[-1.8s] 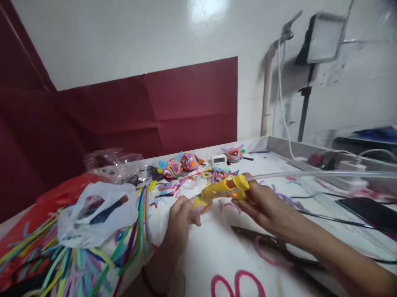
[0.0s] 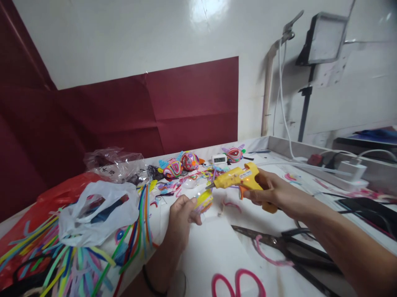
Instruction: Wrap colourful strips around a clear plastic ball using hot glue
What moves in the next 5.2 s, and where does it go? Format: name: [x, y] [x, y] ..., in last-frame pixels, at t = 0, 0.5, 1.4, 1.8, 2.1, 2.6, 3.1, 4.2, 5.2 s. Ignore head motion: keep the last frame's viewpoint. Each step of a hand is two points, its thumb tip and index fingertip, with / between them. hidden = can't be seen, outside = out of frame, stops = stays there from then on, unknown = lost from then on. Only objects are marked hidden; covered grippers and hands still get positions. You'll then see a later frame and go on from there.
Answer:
yellow hot glue gun: [239, 178] [236, 201] [231, 223] stops
clear plastic ball with colourful strips: [203, 200] [200, 197] [207, 205] [209, 206] [209, 206] [210, 208] [210, 208] [212, 212] [212, 211]
left hand: [197, 199]/[190, 209] [195, 198]/[187, 208] [211, 215]/[200, 218] [216, 218]/[205, 223] [214, 218]/[205, 224] [212, 219]/[207, 223] [214, 221]/[208, 224] [215, 225]/[209, 223] [213, 221]/[204, 224]
right hand: [239, 191]/[245, 187] [239, 212]/[241, 207] [227, 208]/[217, 200] [225, 215]/[215, 212] [224, 215]/[218, 215] [224, 217]/[221, 221] [224, 216]/[222, 221] [225, 219]/[224, 225] [226, 219]/[222, 221]

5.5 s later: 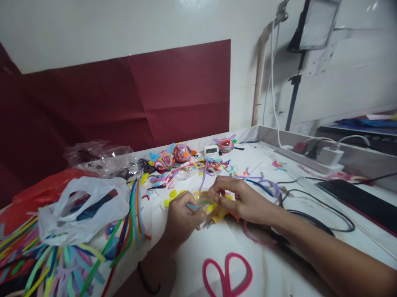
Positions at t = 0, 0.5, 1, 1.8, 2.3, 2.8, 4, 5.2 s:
clear plastic ball with colourful strips: [203, 201] [200, 199] [201, 197] [203, 200] [203, 194] [198, 195] [194, 192] [199, 194]
mint green pipe cleaner: hidden hidden hidden hidden hidden hidden [234, 182] [231, 172]
left hand: [204, 209]/[195, 210] [204, 207]/[194, 210] [205, 207]/[196, 209] [207, 204]/[202, 209] [209, 205]/[206, 210] [203, 201]/[201, 207] [197, 195]/[194, 202] [195, 192]/[192, 196]
right hand: [217, 198]/[212, 202] [213, 205]/[211, 208] [212, 207]/[210, 206] [212, 203]/[213, 206] [212, 204]/[211, 206] [211, 193]/[205, 194] [225, 155]/[227, 153] [231, 165]/[234, 171]

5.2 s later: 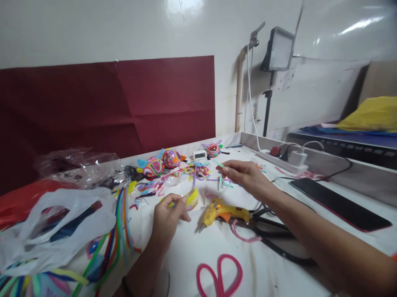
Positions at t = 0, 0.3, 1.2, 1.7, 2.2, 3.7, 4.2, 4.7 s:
yellow hot glue gun: [220, 212] [220, 212] [220, 212] [220, 212] hidden [217, 208] [219, 177] [221, 179]
mint green pipe cleaner: [220, 177] [208, 193] [204, 202] [204, 202] [201, 228] [210, 237] stops
left hand: [187, 198]/[184, 203] [189, 200]/[186, 205] [190, 202]/[188, 207] [190, 201]/[189, 207] [187, 203]/[187, 203] [176, 197]/[176, 197] stops
right hand: [219, 170]/[223, 175] [213, 193]/[210, 198] [212, 202]/[207, 207] [212, 202]/[207, 207] [208, 222]/[205, 228] [221, 211]/[232, 211] [224, 187]/[229, 187] [217, 196]/[220, 194]

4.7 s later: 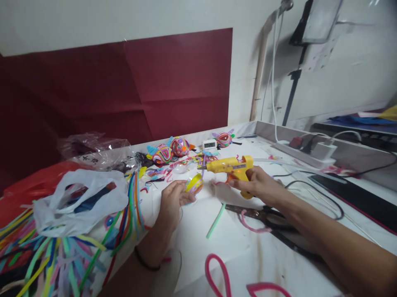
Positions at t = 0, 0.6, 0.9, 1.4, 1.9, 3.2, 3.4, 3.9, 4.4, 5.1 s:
yellow hot glue gun: [232, 167] [236, 187] [245, 207] [239, 215] [245, 218] [238, 218] [237, 218] [238, 217] [239, 216] [232, 227]
clear plastic ball with colourful strips: [194, 183] [187, 180] [189, 181] [188, 182] [187, 183] [181, 180] [184, 180] [187, 180] [190, 180] [190, 181]
wide pink pipe cleaner loop: [269, 290] [269, 290] [269, 290] [269, 290] outside [185, 237] stops
left hand: [186, 183]/[185, 183] [180, 180]/[177, 179] [181, 181]/[179, 181] [181, 180]/[178, 182] [180, 181]/[178, 180] [171, 178]/[171, 178] [175, 179]/[174, 180] [182, 178]/[179, 181] [185, 178]/[182, 184] [193, 190]/[192, 191]
right hand: [226, 184]/[230, 182] [239, 206]/[246, 208] [248, 225]/[255, 225] [249, 219]/[261, 221] [258, 282]/[264, 296] [256, 222]/[252, 219] [256, 225]/[256, 225] [251, 222]/[256, 227] [254, 223]/[254, 226] [200, 189]/[194, 188]

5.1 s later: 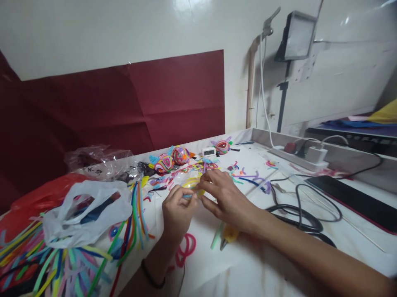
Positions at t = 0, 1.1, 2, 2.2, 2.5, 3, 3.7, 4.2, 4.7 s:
clear plastic ball with colourful strips: [192, 187] [199, 190] [199, 193] [200, 193] [199, 194] [201, 196] [207, 204] stops
left hand: [195, 196]/[195, 197] [202, 200]/[204, 202] [199, 204]/[202, 205] [198, 204]/[200, 205] [200, 204]/[201, 205] [202, 202]/[202, 204] [203, 200]/[204, 201] [206, 203]/[203, 203] [203, 201]/[199, 201]
right hand: [201, 195]/[196, 194] [210, 195]/[207, 199] [210, 197]/[206, 201] [212, 196]/[205, 197] [207, 199]/[207, 203] [207, 198]/[210, 204] [213, 200]/[212, 204] [211, 200]/[212, 205] [209, 195]/[204, 200]

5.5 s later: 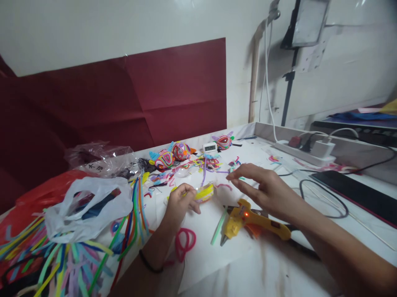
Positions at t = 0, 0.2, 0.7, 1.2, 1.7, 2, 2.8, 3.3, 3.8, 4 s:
yellow hot glue gun: [242, 218] [242, 218] [244, 216] [246, 200] [247, 148] [233, 166] [228, 193] stops
clear plastic ball with colourful strips: [204, 193] [204, 193] [200, 191] [197, 187] [195, 185] stops
left hand: [196, 190]/[194, 193] [196, 190]/[194, 193] [194, 188]/[190, 191] [190, 187]/[186, 189] [188, 186]/[183, 188] [187, 186]/[183, 189] [190, 188]/[187, 191] stops
right hand: [234, 181]/[228, 184] [252, 201]/[249, 207] [264, 224]/[264, 224] [265, 208]/[269, 216] [253, 169]/[256, 164] [233, 181]/[234, 174] [230, 201]/[226, 194] stops

